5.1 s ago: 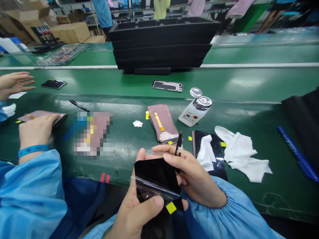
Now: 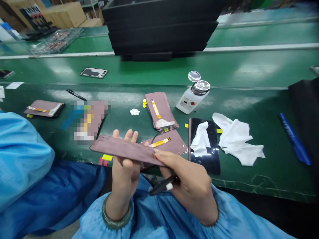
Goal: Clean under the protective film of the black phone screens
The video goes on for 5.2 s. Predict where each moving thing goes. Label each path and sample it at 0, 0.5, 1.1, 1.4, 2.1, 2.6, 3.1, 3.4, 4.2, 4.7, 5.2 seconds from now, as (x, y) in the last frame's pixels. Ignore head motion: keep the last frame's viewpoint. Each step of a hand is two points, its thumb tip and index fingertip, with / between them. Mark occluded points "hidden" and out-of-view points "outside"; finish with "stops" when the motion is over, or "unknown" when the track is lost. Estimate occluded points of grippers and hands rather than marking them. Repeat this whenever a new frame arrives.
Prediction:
black phone screen with pink back: (131, 151) (97, 140) (101, 132) (86, 120) (88, 123) stops
black phone screen with pink back: (160, 110) (160, 110) (160, 110) (160, 110) (160, 105) (140, 139) (133, 176) (145, 187) (143, 183) (143, 179) (144, 179)
black tweezers with white band: (165, 187) (175, 192) (182, 172) (178, 167) (158, 123) (141, 184) (184, 218) (179, 166) (180, 203) (180, 203) (178, 200)
left hand: (126, 157)/(122, 133) (103, 130)/(108, 128) (108, 124)/(105, 123) (93, 114)/(89, 111) (130, 125)/(121, 111) (124, 117)/(133, 111) (136, 152)/(130, 133) (148, 179)/(131, 143) (147, 186)/(136, 148) (148, 184)/(138, 147) (150, 186)/(139, 149)
right hand: (163, 166)/(152, 161) (164, 175)/(156, 162) (171, 161)/(166, 157) (170, 159)/(164, 157) (156, 124)/(167, 111) (152, 163)/(137, 155) (162, 215)/(153, 188) (161, 153)/(159, 156) (163, 175)/(153, 176) stops

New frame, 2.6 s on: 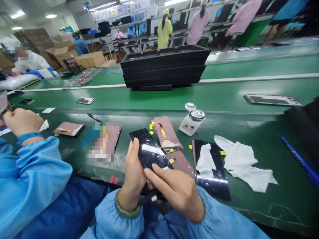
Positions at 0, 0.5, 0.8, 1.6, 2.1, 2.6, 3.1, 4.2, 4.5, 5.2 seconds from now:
black phone screen with pink back: (151, 156) (147, 185) (157, 194) (156, 193) (156, 191) (156, 192) (148, 182) (139, 165) (151, 182) (160, 194)
black tweezers with white band: (152, 199) (191, 232) (184, 182) (187, 217) (187, 217) (186, 216) (157, 215) (140, 183) (179, 170) (197, 168)
left hand: (138, 138)/(143, 132) (147, 169)/(140, 151) (158, 193)/(142, 160) (157, 200)/(146, 165) (158, 198)/(148, 164) (160, 201)/(149, 167) (138, 174)/(153, 183) unknown
right hand: (161, 179)/(148, 171) (171, 227)/(163, 204) (168, 170)/(167, 173) (171, 191)/(162, 191) (172, 193)/(162, 190) (172, 193)/(163, 190) (160, 186)/(150, 185) (146, 170)/(138, 174) (164, 171)/(159, 169) (181, 173)/(182, 180)

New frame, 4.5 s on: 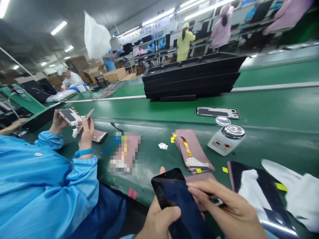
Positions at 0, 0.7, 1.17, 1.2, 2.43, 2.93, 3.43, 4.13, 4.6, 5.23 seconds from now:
black phone screen with pink back: (179, 207) (191, 226) (189, 212) (188, 213) (143, 208) (122, 213) (156, 205) (185, 219) (176, 206) (163, 190)
black tweezers with white band: (215, 200) (243, 203) (236, 195) (236, 195) (142, 121) hidden hidden outside outside outside
white plastic bag: (97, 38) (97, 38) (97, 38) (97, 38) (121, 135) hidden hidden hidden hidden hidden
left hand: (179, 209)/(178, 182) (101, 120)/(107, 120) (150, 153)/(174, 157) (163, 163)/(198, 176) (63, 127)/(74, 117) (109, 202)/(125, 183) (143, 188)/(158, 171) (168, 194)/(190, 190) (163, 183)/(181, 179) (158, 178)/(174, 177)
right hand: (193, 196)/(187, 192) (219, 204)/(221, 215) (226, 193)/(229, 206) (224, 192)/(228, 205) (132, 129)/(143, 121) unknown

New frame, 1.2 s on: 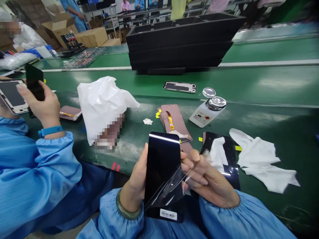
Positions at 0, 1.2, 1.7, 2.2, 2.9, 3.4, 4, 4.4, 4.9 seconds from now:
black phone screen with pink back: (164, 177) (125, 177) (101, 187) (135, 174) (160, 182) (154, 173) (143, 161) (146, 160) (149, 167)
black tweezers with white band: (205, 157) (122, 93) hidden hidden outside outside (160, 203) (162, 192) (175, 171)
white plastic bag: (104, 106) (96, 110) hidden hidden hidden hidden hidden hidden hidden
left hand: (144, 137)/(175, 145) (3, 101)/(18, 85) (86, 180)/(103, 160) (121, 163)/(138, 144) (147, 164)/(167, 158) (143, 155)/(160, 149) (138, 151)/(153, 148) (151, 160)/(154, 151) (169, 172)/(160, 154)
right hand: (196, 155)/(196, 165) (110, 103)/(123, 94) unknown

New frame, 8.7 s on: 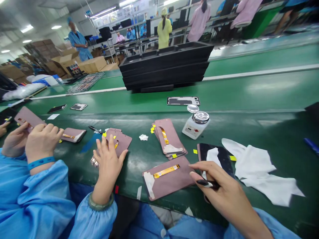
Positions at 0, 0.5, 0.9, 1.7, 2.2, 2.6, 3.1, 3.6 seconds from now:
black phone screen with pink back: (116, 146) (111, 145) (110, 150) stops
black phone screen with pink back: (168, 137) (166, 133) (165, 131) (169, 179) (170, 183) (161, 208) (155, 206) (148, 201)
black tweezers with white band: (208, 184) (167, 146) (165, 145) (199, 178) (200, 200) (204, 218) (186, 238) hidden
left hand: (124, 149)/(110, 135) (120, 147)/(99, 135) (139, 151)/(127, 137) (160, 159)/(153, 148) (161, 179)/(136, 153) (150, 191)/(150, 162) (159, 200)/(151, 165) (154, 198)/(149, 166)
right hand: (193, 173)/(189, 168) (166, 148)/(176, 138) (168, 146)/(179, 131) (180, 171)/(175, 160) (176, 182)/(171, 178) (179, 194)/(175, 179) (178, 204)/(167, 192) (170, 215)/(160, 208)

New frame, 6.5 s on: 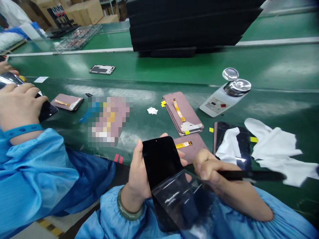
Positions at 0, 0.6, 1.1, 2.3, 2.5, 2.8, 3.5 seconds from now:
black phone screen with pink back: (167, 181) (169, 174) (173, 167) (156, 163) (165, 145) (140, 153) (131, 137)
black tweezers with white band: (247, 176) (228, 156) (216, 143) (206, 194) (198, 221) outside (210, 186)
left hand: (140, 140)/(171, 136) (144, 133)/(180, 137) (155, 138)/(175, 140) (152, 163)/(151, 128) (149, 172)/(136, 129) (141, 150)/(143, 140) (129, 125)/(126, 121)
right hand: (205, 173)/(203, 184) (203, 147)/(208, 159) (187, 143)/(183, 147) (181, 177)/(179, 169) (194, 187)/(183, 175) (169, 229)/(163, 191) (196, 168)/(189, 167)

